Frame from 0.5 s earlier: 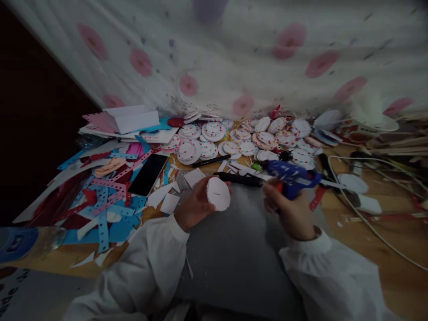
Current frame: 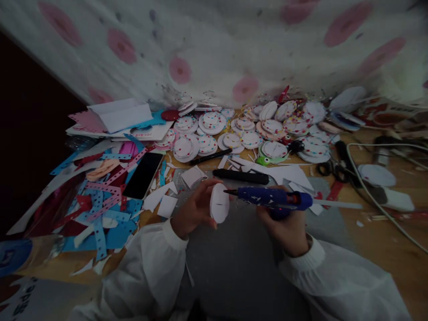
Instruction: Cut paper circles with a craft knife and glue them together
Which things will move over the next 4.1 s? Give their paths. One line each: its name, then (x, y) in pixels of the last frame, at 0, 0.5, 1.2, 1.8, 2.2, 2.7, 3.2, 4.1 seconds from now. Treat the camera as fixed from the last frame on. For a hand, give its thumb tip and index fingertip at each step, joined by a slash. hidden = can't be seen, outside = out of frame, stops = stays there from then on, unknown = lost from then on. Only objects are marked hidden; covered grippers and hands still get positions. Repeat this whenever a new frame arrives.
white paper circle piece with a slit: (219, 203) (221, 206) (220, 204) (220, 203) (219, 203) (218, 200) (214, 197) (208, 192)
blue hot glue gun: (271, 199) (269, 200) (266, 203) (265, 205) (264, 206) (261, 209) (258, 210) (257, 210)
left hand: (215, 228)/(220, 182) (216, 232)/(224, 185) (216, 230)/(223, 185) (214, 224)/(223, 185) (214, 222)/(221, 183) (213, 219)/(219, 182) (209, 215)/(214, 179) (204, 209)/(207, 174)
right hand: (259, 204)/(262, 195) (258, 206)/(261, 197) (257, 208)/(260, 198) (255, 211)/(258, 199) (255, 211)/(258, 201) (254, 212)/(257, 202) (252, 213)/(254, 204) (253, 214)/(254, 205)

